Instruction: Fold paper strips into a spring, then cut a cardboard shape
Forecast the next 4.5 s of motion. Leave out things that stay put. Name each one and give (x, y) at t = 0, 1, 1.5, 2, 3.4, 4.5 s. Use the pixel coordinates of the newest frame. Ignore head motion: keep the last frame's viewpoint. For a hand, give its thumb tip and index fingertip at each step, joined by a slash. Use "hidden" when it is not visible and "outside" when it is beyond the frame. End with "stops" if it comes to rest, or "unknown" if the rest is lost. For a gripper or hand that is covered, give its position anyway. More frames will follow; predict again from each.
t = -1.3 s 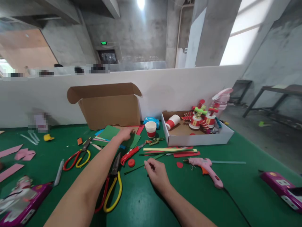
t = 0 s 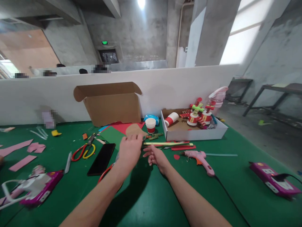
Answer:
small cardboard piece with rounded end: (135, 132) (131, 126) stops
large cardboard box lid: (111, 104) (111, 104) (112, 105) (99, 129) (110, 101) (111, 102)
left hand: (137, 141)/(141, 139) (134, 122)/(134, 123) (125, 90)/(125, 82) (109, 132)/(120, 128) (119, 98)/(117, 85) (116, 84)/(115, 83)
right hand: (150, 143)/(144, 151) (141, 158)/(142, 161) stops

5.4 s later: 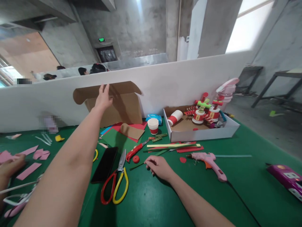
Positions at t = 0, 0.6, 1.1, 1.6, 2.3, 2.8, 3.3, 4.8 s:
small cardboard piece with rounded end: (132, 131) (131, 132) (129, 131) (129, 131) (168, 151) (155, 167) (157, 172) (142, 172)
left hand: (112, 98)/(108, 84) (140, 137)/(134, 132) (137, 133)/(137, 131) (135, 134)/(137, 132) (158, 164)/(169, 160) (156, 159)/(157, 153) (158, 164)/(159, 157) (139, 145)/(142, 147)
right hand: (146, 162)/(145, 165) (145, 162)/(145, 165) (145, 163)/(145, 165) (145, 163)/(145, 166) (177, 135)/(171, 135) (160, 146)/(159, 147) (167, 139)/(165, 142) (150, 163)/(148, 162)

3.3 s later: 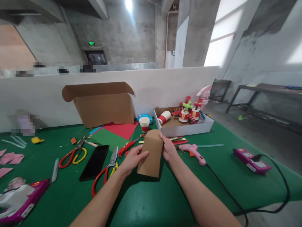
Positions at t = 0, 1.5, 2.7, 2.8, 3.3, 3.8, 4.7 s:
small cardboard piece with rounded end: (151, 154) (140, 152) (136, 141) (136, 142) (136, 143) (136, 146) (147, 183)
left hand: (151, 152)/(151, 148) (133, 137)/(135, 141) (128, 135)/(124, 142) (128, 136)/(124, 142) (133, 139)/(132, 142) (135, 139)/(137, 140) (151, 167)/(148, 164)
right hand: (158, 132)/(156, 136) (143, 152)/(141, 153) (149, 141)/(147, 142) (150, 141)/(147, 141) (147, 145)/(145, 142) (146, 149)/(142, 146) (148, 145)/(146, 144)

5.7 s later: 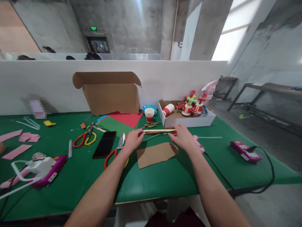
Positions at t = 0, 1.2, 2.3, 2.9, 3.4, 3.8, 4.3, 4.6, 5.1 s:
small cardboard piece with rounded end: (156, 154) (156, 154) (156, 154) (167, 154) (172, 153) stops
red and white paper cup: (149, 114) (149, 114) (137, 130) (152, 150) (158, 152) stops
left hand: (143, 133)/(144, 136) (142, 132)/(144, 135) (141, 132)/(135, 124) (155, 155)/(152, 143) (157, 160)/(156, 148) (144, 149)/(147, 148) (147, 156)/(153, 152) (144, 142)/(146, 140) (166, 133)/(169, 136)
right hand: (169, 133)/(170, 129) (151, 114)/(149, 116) (161, 138)/(162, 133) (182, 148)/(180, 144) (154, 159)/(154, 144) (154, 158)/(155, 147) (154, 161)/(155, 147) stops

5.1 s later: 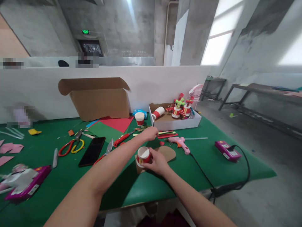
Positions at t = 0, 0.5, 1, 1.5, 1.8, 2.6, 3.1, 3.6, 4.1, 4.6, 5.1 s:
white pen: hidden (165, 132) (131, 132) (131, 145) (131, 143) (132, 141) (127, 139) (133, 142) (134, 141) (130, 146) (127, 149)
left hand: (154, 136)/(158, 138) (157, 137)/(158, 137) (136, 137)/(136, 136) (136, 146)/(135, 147) (135, 145)/(135, 146) (135, 144)/(135, 144) (131, 142)/(132, 143) (136, 145)/(137, 146) (138, 145)/(138, 147) (134, 149)/(135, 149) (132, 152)/(133, 153)
right hand: (140, 164)/(143, 153) (140, 165)/(143, 154) (141, 164)/(143, 150) (141, 163)/(143, 150) (141, 163)/(143, 149) (142, 160)/(144, 147) (144, 153)/(140, 152) stops

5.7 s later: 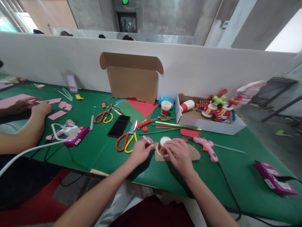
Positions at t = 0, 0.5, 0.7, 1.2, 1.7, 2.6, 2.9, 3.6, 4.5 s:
white pen: (149, 141) (149, 147) (149, 148) (149, 151) (150, 153) (152, 157) (150, 155) (180, 154) (188, 143)
left hand: (153, 145)/(154, 146) (154, 148)/(155, 150) (154, 149)/(155, 151) (155, 152)/(157, 153) (155, 153)/(157, 154) (157, 155)/(158, 156) (157, 155)/(159, 156) (167, 148)/(171, 146) (154, 144)/(167, 139)
right hand: (166, 147)/(162, 146) (166, 147)/(162, 147) (166, 147)/(163, 147) (166, 147)/(162, 147) (166, 148)/(162, 147) (166, 148)/(162, 147) (166, 148)/(162, 147) (168, 147)/(166, 141) (200, 133)/(184, 132)

